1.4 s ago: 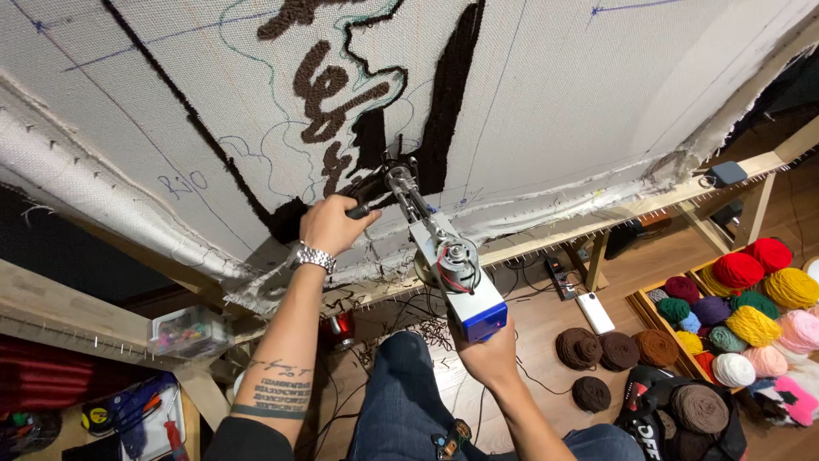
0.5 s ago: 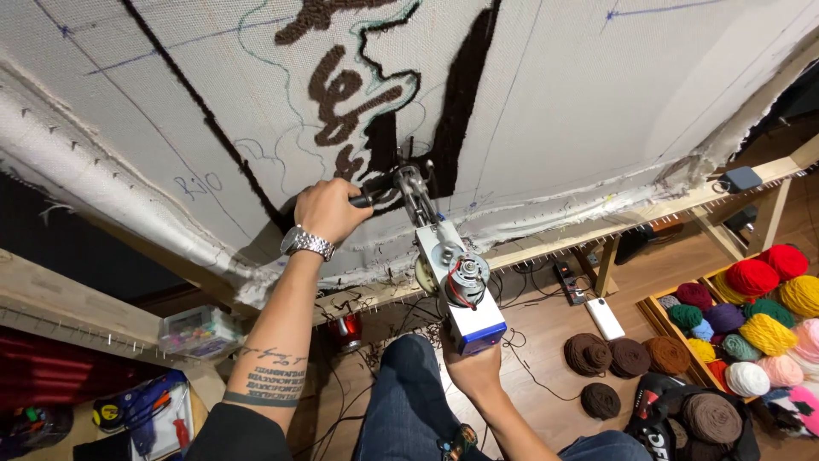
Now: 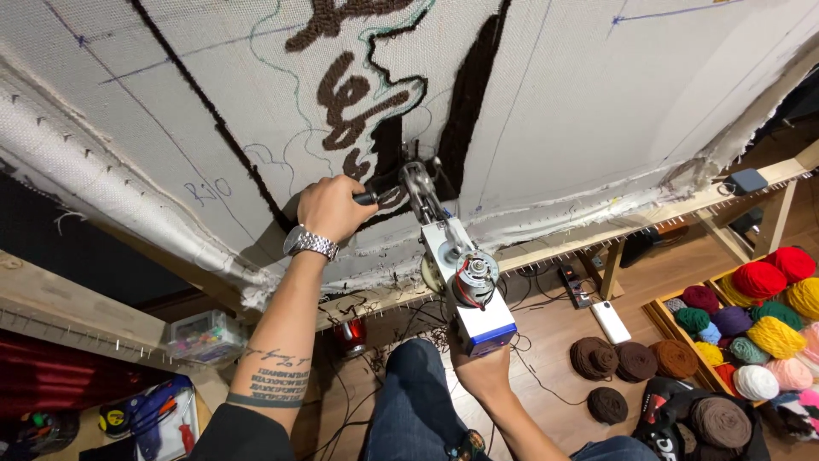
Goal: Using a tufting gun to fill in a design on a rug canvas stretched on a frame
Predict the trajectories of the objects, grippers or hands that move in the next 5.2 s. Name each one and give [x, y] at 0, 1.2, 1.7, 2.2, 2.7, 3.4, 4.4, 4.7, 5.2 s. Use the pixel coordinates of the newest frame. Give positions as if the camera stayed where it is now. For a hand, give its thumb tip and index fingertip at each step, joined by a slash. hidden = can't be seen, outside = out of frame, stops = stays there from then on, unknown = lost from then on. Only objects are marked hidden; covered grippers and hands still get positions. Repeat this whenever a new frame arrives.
tufting gun: [458, 261] [458, 251] [458, 247] [456, 247] [455, 246] [462, 239] [519, 263] [541, 277] [587, 292]
left hand: [379, 204]/[366, 195] [374, 190]/[363, 180] [373, 186]/[359, 173] [372, 185]/[362, 178] [370, 187]/[356, 197] [368, 171]/[359, 168] [446, 236]/[448, 217] [483, 245]/[473, 251] [511, 239]/[509, 241]
right hand: [452, 328]/[459, 311] [449, 324]/[455, 307] [450, 321]/[454, 306] [449, 320]/[456, 307] [455, 320]/[461, 305] [455, 314]/[462, 298] [508, 349]/[521, 327] [533, 363]/[554, 335] [566, 357]/[572, 365]

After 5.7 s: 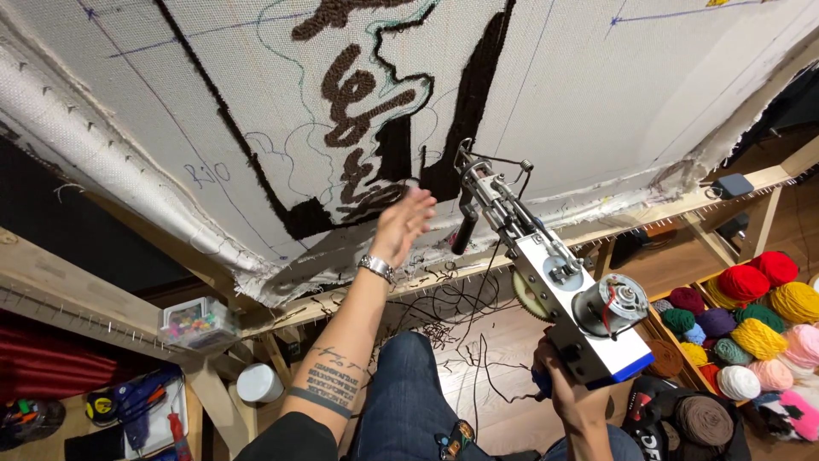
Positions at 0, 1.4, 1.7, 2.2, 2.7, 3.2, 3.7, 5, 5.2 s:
tufting gun: [561, 274] [530, 280] [527, 277] [511, 271] [508, 268] [495, 265] [461, 247] [459, 240] [459, 237]
left hand: [415, 191]/[430, 194] [469, 261]/[466, 261] [468, 257]/[468, 262] [460, 258]/[458, 255] [457, 257]/[451, 253] [450, 251]/[450, 247] [411, 219]/[404, 231] [399, 193]/[370, 213] [399, 191]/[363, 205]
right hand: [544, 349]/[550, 336] [527, 357]/[535, 346] [524, 355]/[528, 340] [510, 347]/[529, 331] [506, 341]/[528, 325] [492, 338]/[516, 317] [453, 314]/[464, 295] [449, 308]/[464, 286] [449, 308]/[463, 286]

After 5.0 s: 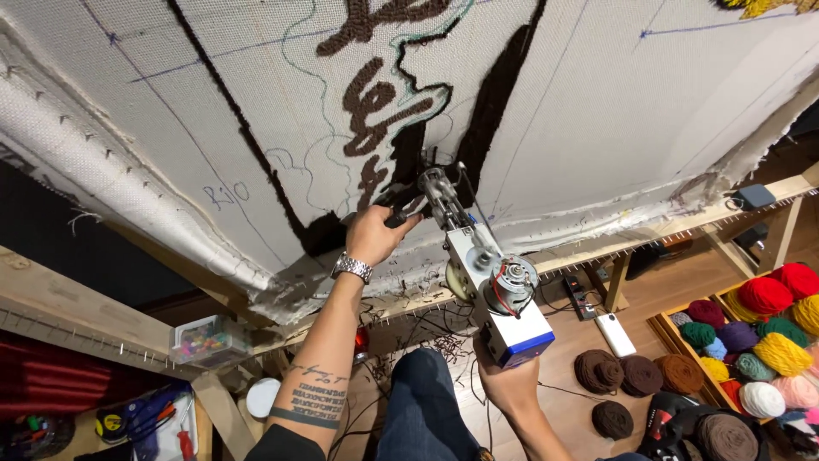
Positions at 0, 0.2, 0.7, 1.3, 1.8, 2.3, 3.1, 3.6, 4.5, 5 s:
tufting gun: [485, 265] [485, 263] [493, 257] [495, 251] [499, 244] [502, 237] [563, 291] [566, 304] [534, 298] [559, 302]
left hand: [421, 215]/[391, 236] [421, 213]/[384, 228] [421, 206]/[384, 224] [417, 197]/[386, 192] [421, 188]/[373, 203] [420, 181]/[371, 196] [502, 259]/[492, 265] [506, 289]/[506, 284] [477, 296]/[471, 296] [481, 304]/[466, 300]
right hand: [476, 337]/[491, 314] [476, 338]/[490, 315] [478, 337]/[499, 314] [476, 339]/[494, 308] [477, 338]/[480, 317] [481, 335]/[489, 314] [554, 382]/[570, 359] [568, 402]/[599, 370] [540, 383]/[567, 360] [556, 378]/[557, 363]

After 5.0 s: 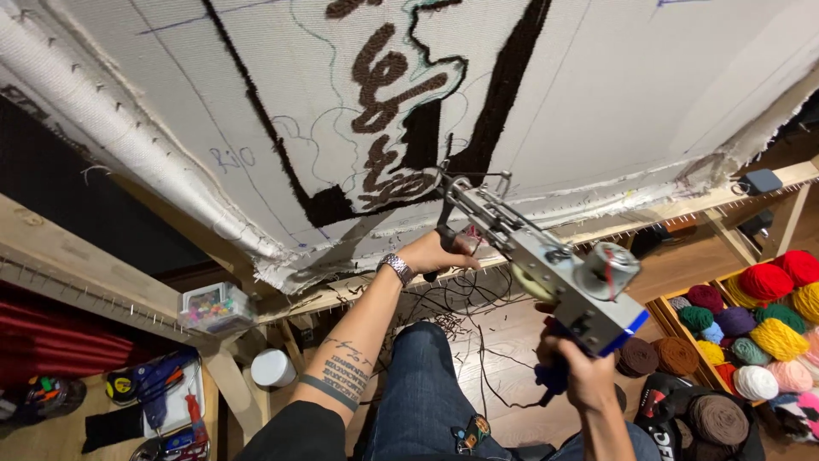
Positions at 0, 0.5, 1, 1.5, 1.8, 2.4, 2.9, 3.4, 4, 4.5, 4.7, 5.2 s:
tufting gun: [555, 266] [588, 269] [544, 262] [543, 258] [541, 258] [497, 236] [485, 244] [487, 241] [491, 235] [493, 233] [491, 231] [492, 223]
left hand: [479, 268]/[465, 265] [489, 261]/[492, 268] [465, 244]/[471, 242] [470, 241]/[472, 241] [469, 242]/[469, 239] [437, 206]/[408, 201] [412, 204]/[406, 217] [410, 197]/[399, 212] [412, 187]/[398, 194] [412, 182]/[399, 179] [411, 181]/[393, 196] [409, 173]/[392, 158]
right hand: [550, 339]/[551, 325] [581, 345]/[567, 325] [545, 333]/[549, 324] [545, 331]/[553, 315] [544, 328]/[556, 316] [501, 309]/[507, 290] [477, 311]/[490, 290] [477, 306]/[495, 283] [479, 305]/[492, 285] [478, 306]/[495, 284] [479, 305]/[492, 286] [479, 298]/[494, 277]

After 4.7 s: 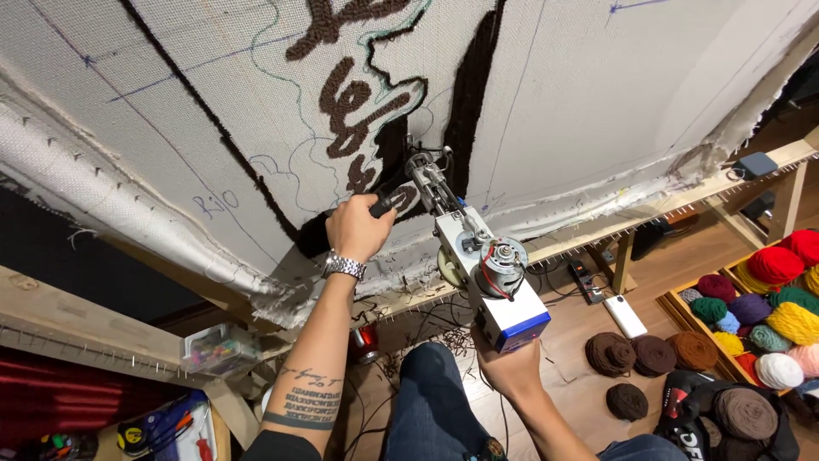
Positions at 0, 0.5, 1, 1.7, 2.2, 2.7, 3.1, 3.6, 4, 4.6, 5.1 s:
tufting gun: [477, 251] [477, 243] [481, 236] [481, 230] [497, 240] [552, 291] [589, 311] [634, 318] [568, 297] [539, 277] [529, 268]
left hand: [393, 209]/[376, 226] [390, 201]/[373, 188] [387, 194]/[375, 207] [386, 180]/[372, 173] [399, 186]/[386, 209] [491, 261]/[484, 270] [514, 276]/[513, 283] [535, 281]/[544, 274] [495, 278]/[494, 283] [477, 273]/[474, 274] [465, 268]/[467, 263]
right hand: [473, 327]/[484, 306] [472, 320]/[485, 297] [475, 317]/[482, 298] [469, 318]/[480, 296] [486, 335]/[497, 314] [553, 378]/[564, 354] [578, 393]/[582, 370] [648, 397]/[636, 380] [571, 380]/[580, 357] [546, 360]/[568, 342] [533, 351]/[551, 332]

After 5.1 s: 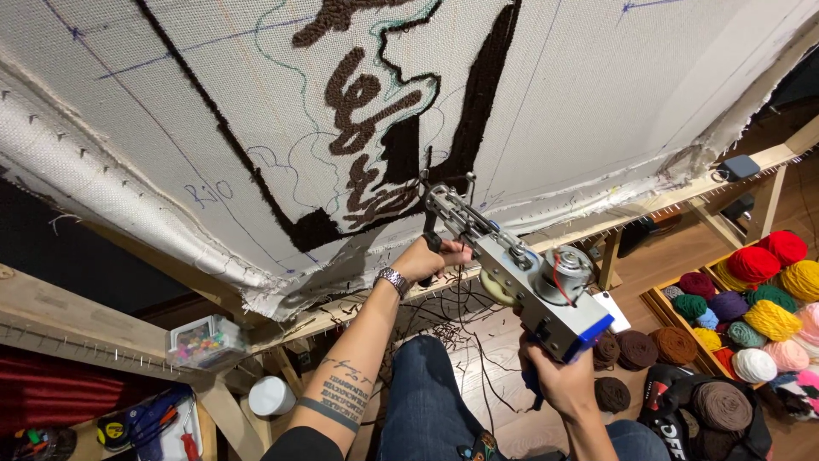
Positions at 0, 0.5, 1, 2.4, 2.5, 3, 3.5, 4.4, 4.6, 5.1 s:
tufting gun: [526, 264] [483, 255] [483, 249] [488, 232] [489, 232] [494, 225] [496, 215] [537, 235] [565, 257] [588, 278]
left hand: [462, 262]/[465, 257] [424, 227]/[417, 245] [426, 209]/[419, 228] [423, 187]/[416, 209] [423, 185]/[416, 209] [422, 178]/[414, 204] [421, 170]/[412, 198] [445, 214]/[458, 186] [492, 233]/[480, 233] [484, 243]/[494, 237]
right hand: [529, 346]/[546, 327] [480, 326]/[492, 304] [477, 322]/[489, 304] [479, 320]/[495, 300] [478, 321]/[491, 305] [480, 316]/[493, 298] [485, 311]/[498, 295] [530, 337]/[554, 305] [555, 345]/[561, 330] [589, 370]/[611, 338]

